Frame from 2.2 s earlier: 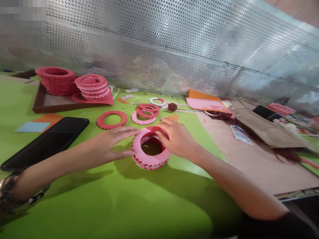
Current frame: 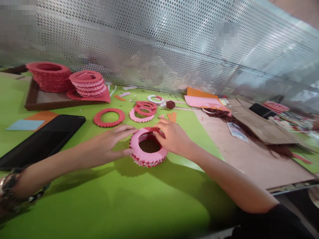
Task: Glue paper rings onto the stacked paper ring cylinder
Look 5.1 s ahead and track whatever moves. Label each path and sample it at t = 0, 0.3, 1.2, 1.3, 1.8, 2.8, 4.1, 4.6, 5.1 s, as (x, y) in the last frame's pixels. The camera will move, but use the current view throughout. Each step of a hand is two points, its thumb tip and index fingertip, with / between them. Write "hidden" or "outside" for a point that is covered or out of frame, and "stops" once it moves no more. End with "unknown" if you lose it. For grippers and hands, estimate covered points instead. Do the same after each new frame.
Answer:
pink and red paper ring cylinder: (149, 147) (149, 147) (149, 147) (149, 147) (149, 148) (154, 150) (145, 144) stops
left hand: (137, 149)/(139, 131) (137, 148)/(138, 131) (137, 146)/(141, 132) (137, 145)/(140, 132) (137, 146)/(142, 132) (163, 153)/(159, 131) (143, 151)/(132, 124) (138, 148)/(131, 126) (140, 141)/(138, 143)
right hand: (154, 131)/(153, 134) (154, 131)/(154, 134) (154, 131)/(153, 133) (154, 131)/(153, 134) (154, 130)/(152, 132) (169, 128)/(163, 128) (158, 153)/(156, 124) (160, 145)/(159, 126) (156, 142)/(161, 138)

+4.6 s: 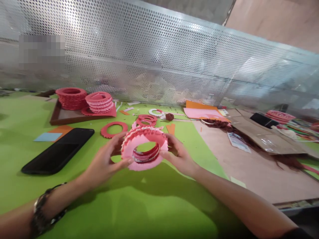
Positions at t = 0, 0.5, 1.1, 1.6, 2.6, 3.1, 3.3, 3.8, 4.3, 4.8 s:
pink and red paper ring cylinder: (145, 149) (145, 151) (139, 157) stops
clear glue bottle: hidden hidden hidden hidden outside outside (7, 102) (98, 96) (138, 106) (148, 119)
left hand: (135, 155)/(132, 136) (138, 149)/(137, 152) (131, 152)/(130, 136) (137, 170)/(139, 142) unknown
right hand: (156, 153)/(156, 136) (152, 151)/(158, 147) (153, 161)/(152, 136) (151, 177)/(142, 153) (163, 152)/(155, 143) (166, 148)/(159, 144) (166, 147)/(160, 144) (133, 139)/(138, 105) (149, 109)/(154, 108) (146, 103)/(154, 106)

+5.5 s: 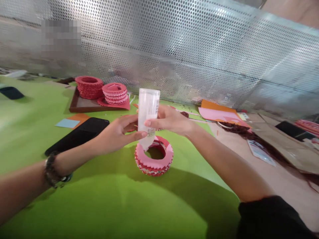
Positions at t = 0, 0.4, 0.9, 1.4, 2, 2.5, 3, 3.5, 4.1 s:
pink and red paper ring cylinder: (155, 156) (155, 156) (154, 155) (155, 156) (154, 156) (155, 156) (155, 157) (158, 156) (164, 157)
clear glue bottle: (148, 117) (155, 119) (151, 119) (155, 118) (155, 118) (158, 116) (162, 115) (169, 117) (180, 119)
left hand: (151, 133)/(152, 128) (130, 146)/(135, 144) (133, 154)/(137, 154) (135, 156)/(139, 158) (136, 156)/(139, 156) (133, 155)/(141, 156) (132, 156)/(141, 156) (133, 163)/(145, 160) (140, 182)/(161, 165)
right hand: (139, 124)/(140, 114) (143, 108)/(149, 119) (135, 120)/(146, 121) (141, 119)/(146, 122) (142, 116)/(148, 122) (146, 115)/(153, 122) (150, 114)/(156, 120) (157, 114)/(161, 122) (168, 116)/(173, 124)

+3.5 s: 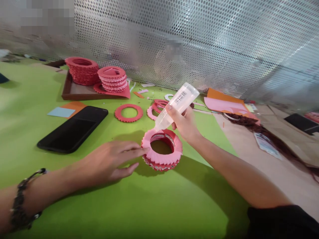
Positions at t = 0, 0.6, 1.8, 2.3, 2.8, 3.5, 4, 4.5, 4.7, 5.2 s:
pink and red paper ring cylinder: (162, 149) (169, 150) (175, 152) (175, 153) (175, 152) (178, 153) (178, 150) (178, 151) (175, 152) (174, 151)
clear glue bottle: (177, 106) (189, 110) (195, 115) (194, 116) (199, 115) (215, 121) (233, 124) (246, 147) (232, 150) (222, 149)
left hand: (136, 157)/(148, 153) (143, 175)/(165, 159) (167, 164)/(162, 120) (169, 165)/(162, 125) (172, 168)/(163, 127) (181, 170)/(168, 136) (179, 168)/(164, 134) (181, 170)/(166, 127) (182, 170)/(164, 128) (182, 169)/(164, 130)
right hand: (163, 103)/(166, 112) (176, 106)/(180, 115) (184, 110)/(185, 119) (182, 112)/(184, 118) (188, 110)/(188, 117) (202, 114)/(205, 123) (222, 116)/(220, 126) (223, 137)/(221, 149) (219, 139)/(219, 156) (212, 139)/(214, 157)

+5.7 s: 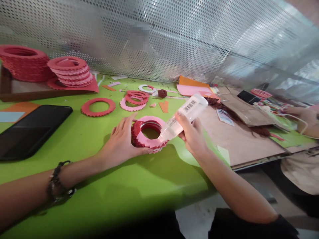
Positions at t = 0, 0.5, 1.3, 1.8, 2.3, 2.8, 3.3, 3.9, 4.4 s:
clear glue bottle: (183, 117) (185, 113) (181, 105) (173, 103) (179, 101) (182, 102) (175, 106) (174, 102) (167, 99)
left hand: (155, 147)/(137, 115) (153, 145)/(138, 113) (147, 142)/(142, 107) (142, 143)/(143, 109) (142, 148)/(141, 112) (150, 147)/(136, 107) (147, 148)/(138, 107) (140, 151)/(139, 109) (137, 150)/(141, 113)
right hand: (174, 111)/(179, 126) (175, 107)/(181, 120) (170, 102)/(176, 109) (162, 100)/(166, 104) (169, 92)/(170, 101) (170, 94)/(176, 103) (165, 100)/(170, 110) (165, 97)/(166, 102) (158, 95)/(159, 97)

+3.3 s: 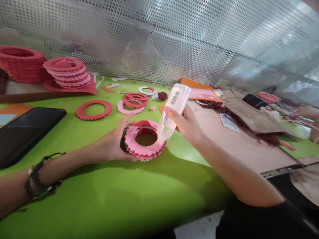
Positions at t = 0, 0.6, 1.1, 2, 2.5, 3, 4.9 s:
pink and red paper ring cylinder: (145, 140) (144, 142) (142, 142) (141, 145) (141, 146) (139, 149) (139, 149)
clear glue bottle: (173, 113) (173, 108) (165, 104) (171, 99) (170, 109) (176, 80) hidden
left hand: (142, 157)/(135, 111) (134, 159)/(136, 113) (131, 159)/(138, 117) (127, 159)/(139, 121) (128, 158)/(140, 121) (115, 161)/(134, 118) unknown
right hand: (161, 106)/(168, 116) (162, 102)/(164, 107) (154, 100)/(157, 101) (160, 95)/(163, 100) (159, 108)/(164, 107) (158, 86)/(166, 86) (138, 106)/(137, 106)

